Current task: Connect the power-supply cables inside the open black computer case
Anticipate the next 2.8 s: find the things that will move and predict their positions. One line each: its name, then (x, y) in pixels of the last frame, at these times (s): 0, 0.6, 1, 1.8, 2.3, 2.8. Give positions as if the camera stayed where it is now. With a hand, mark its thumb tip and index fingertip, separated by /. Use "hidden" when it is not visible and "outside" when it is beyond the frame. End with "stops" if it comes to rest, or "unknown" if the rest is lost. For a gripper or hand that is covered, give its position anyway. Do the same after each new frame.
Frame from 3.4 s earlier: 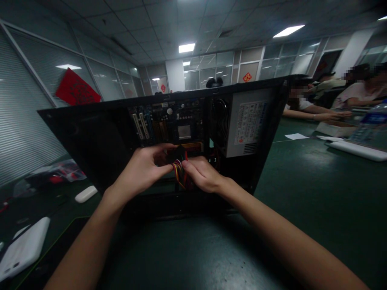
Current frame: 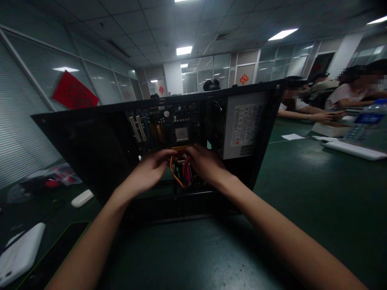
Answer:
left hand: (172, 159)/(179, 155) (177, 164)/(178, 161) (176, 167)/(179, 165) stops
right hand: (190, 157)/(184, 154) (191, 165)/(189, 164) (190, 167)/(188, 164) (190, 168)/(188, 166) (189, 170)/(188, 167) (187, 165)/(183, 166)

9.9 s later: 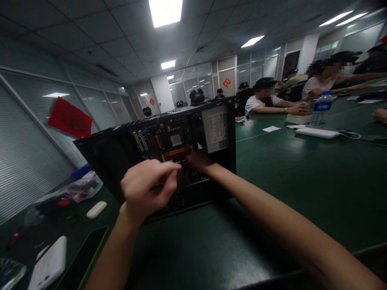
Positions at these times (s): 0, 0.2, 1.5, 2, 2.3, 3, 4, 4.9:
left hand: (176, 168)/(178, 163) (176, 164)/(179, 164) (177, 166)/(179, 166) (177, 168)/(178, 166) (179, 174)/(181, 172) (186, 182)/(186, 185) (187, 176)/(186, 174) (162, 148)/(170, 162)
right hand: (186, 163)/(186, 161) (187, 163)/(187, 162) (189, 161)/(189, 163) (180, 162)/(174, 160) (180, 171)/(174, 169) (184, 180)/(188, 184) (189, 177)/(186, 177) (178, 152)/(181, 158)

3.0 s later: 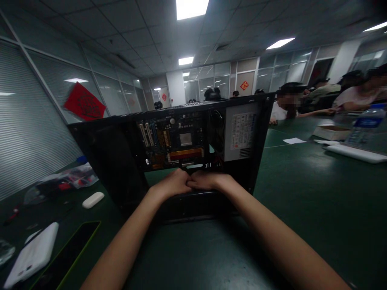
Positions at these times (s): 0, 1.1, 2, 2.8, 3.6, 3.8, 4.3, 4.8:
multicolored power cable bundle with black connector: hidden (190, 176) (180, 174) (176, 179) (179, 183) stops
left hand: (190, 188)/(189, 190) (193, 181)/(191, 178) (169, 146)/(176, 163) (176, 155)/(174, 170) (183, 160)/(177, 174) stops
right hand: (188, 185)/(191, 190) (194, 182)/(191, 181) (186, 153)/(188, 160) (179, 174)/(178, 173) (181, 178)/(183, 179) (180, 176)/(184, 180) (179, 179)/(182, 179) (180, 176)/(186, 180)

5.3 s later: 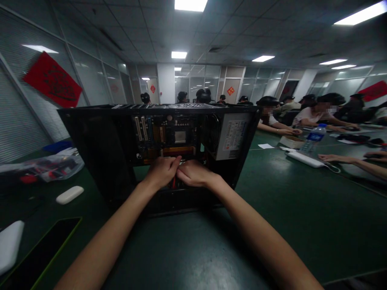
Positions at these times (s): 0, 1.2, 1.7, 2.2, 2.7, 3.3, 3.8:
multicolored power cable bundle with black connector: (175, 180) (171, 182) (177, 172) (177, 171) (179, 171) (177, 172) (175, 173)
left hand: (180, 159)/(173, 172) (178, 154)/(176, 170) (163, 163)/(168, 159) (170, 165)/(170, 160) (177, 164)/(181, 162) (173, 166)/(175, 164) (170, 165)/(173, 165)
right hand: (176, 172)/(180, 178) (177, 175)/(175, 177) (189, 163)/(186, 161) (187, 166)/(184, 164) (189, 164)/(185, 162) (188, 168)/(185, 166) (183, 172)/(182, 170)

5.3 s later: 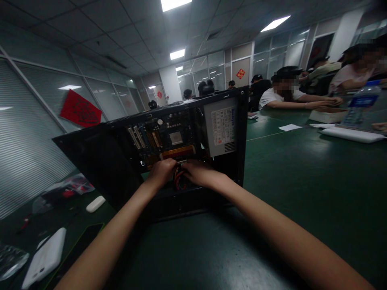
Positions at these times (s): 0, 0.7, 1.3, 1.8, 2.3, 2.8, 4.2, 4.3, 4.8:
right hand: (185, 174)/(181, 172) (186, 173)/(182, 173) (187, 172)/(183, 173) (190, 169)/(186, 166) (183, 165)/(181, 166) (185, 164)/(184, 164) stops

